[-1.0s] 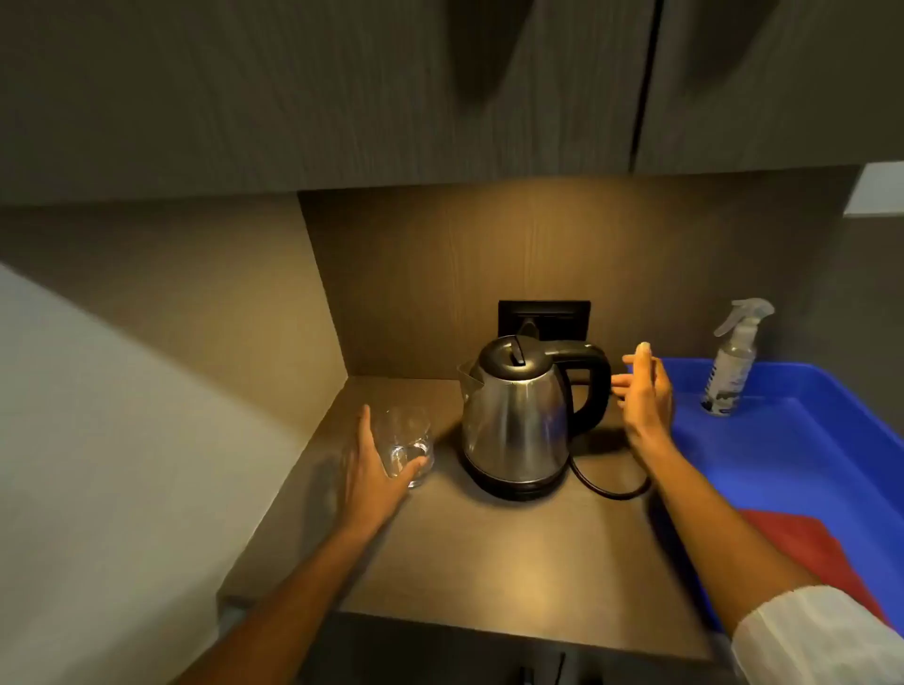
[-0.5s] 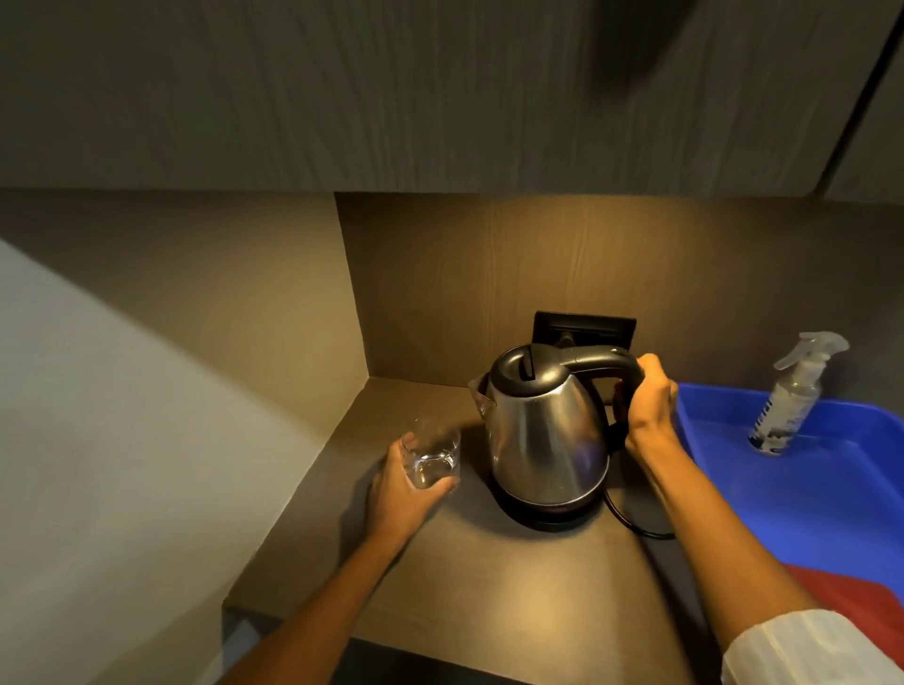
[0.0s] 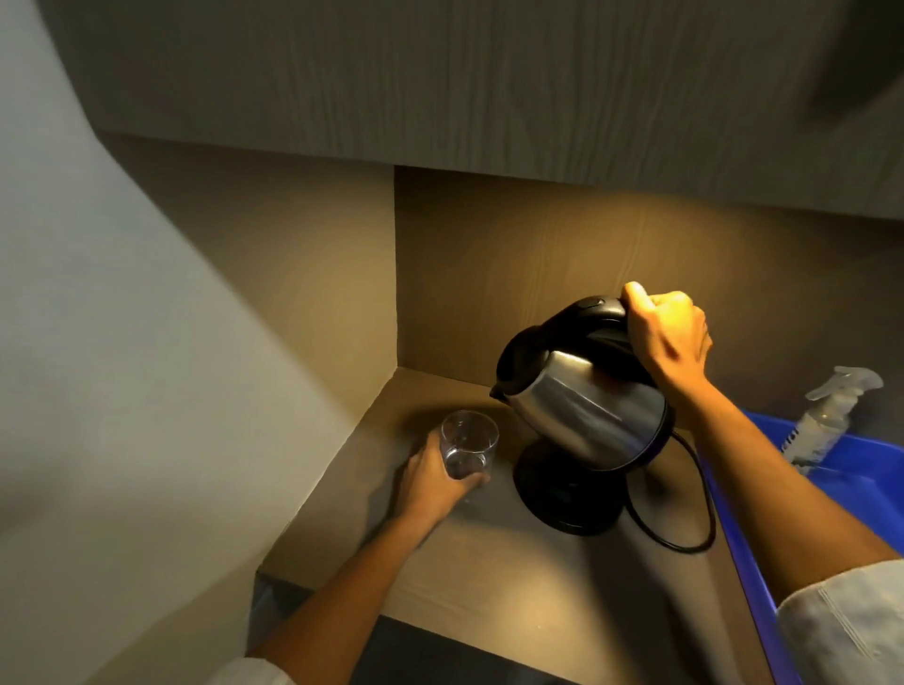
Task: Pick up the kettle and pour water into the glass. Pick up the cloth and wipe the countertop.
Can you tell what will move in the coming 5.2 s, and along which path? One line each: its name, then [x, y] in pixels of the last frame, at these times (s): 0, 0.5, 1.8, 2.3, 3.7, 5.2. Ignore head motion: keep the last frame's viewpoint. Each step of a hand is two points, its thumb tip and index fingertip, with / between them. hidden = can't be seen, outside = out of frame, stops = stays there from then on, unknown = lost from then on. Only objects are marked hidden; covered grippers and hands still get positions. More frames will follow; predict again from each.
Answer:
stainless steel electric kettle: [586, 395] [572, 395] hidden [565, 401] [585, 442] [588, 435]
clear drinking glass: [468, 443] [469, 445] [467, 442] [467, 444] [469, 446] [485, 456]
folded red cloth: [875, 648] [875, 648] [875, 648] [875, 648] [875, 648] [668, 572]
left hand: [490, 479]/[449, 432] [491, 477]/[454, 429] [493, 477]/[454, 431] [493, 477]/[457, 429] [489, 478]/[446, 427] [651, 568]/[601, 494]
right hand: [635, 288]/[641, 336] [570, 277]/[600, 326] unknown

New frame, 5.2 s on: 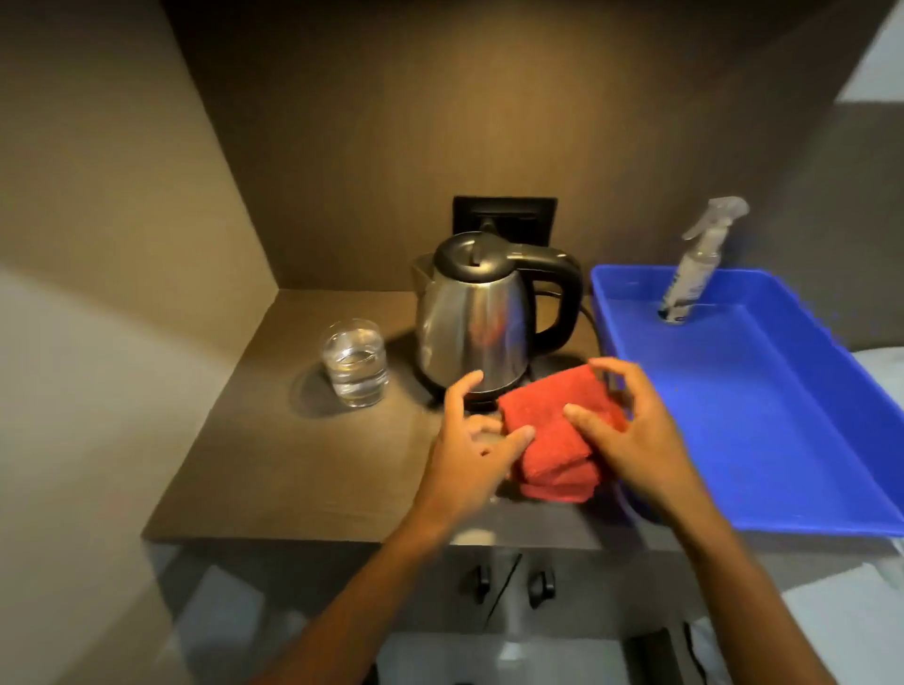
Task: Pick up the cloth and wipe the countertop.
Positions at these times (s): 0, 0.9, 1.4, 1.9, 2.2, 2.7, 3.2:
clear drinking glass: [356, 364] [334, 349] [237, 363] [257, 378] [326, 374] [357, 384] [365, 392]
folded red cloth: [561, 431] [411, 439] [364, 368] [362, 427] [451, 451] [470, 478] [632, 393]
left hand: [533, 433]/[485, 375] [371, 370]/[329, 345] [283, 383]/[227, 349] [304, 400]/[239, 358] [366, 400]/[310, 355] [391, 410]/[337, 357] [605, 380]/[576, 350]
right hand: [564, 414]/[582, 368] [367, 466]/[374, 417] [327, 376]/[335, 344] [339, 469]/[317, 427] [405, 482]/[421, 443] [457, 455]/[451, 413] [629, 358]/[646, 331]

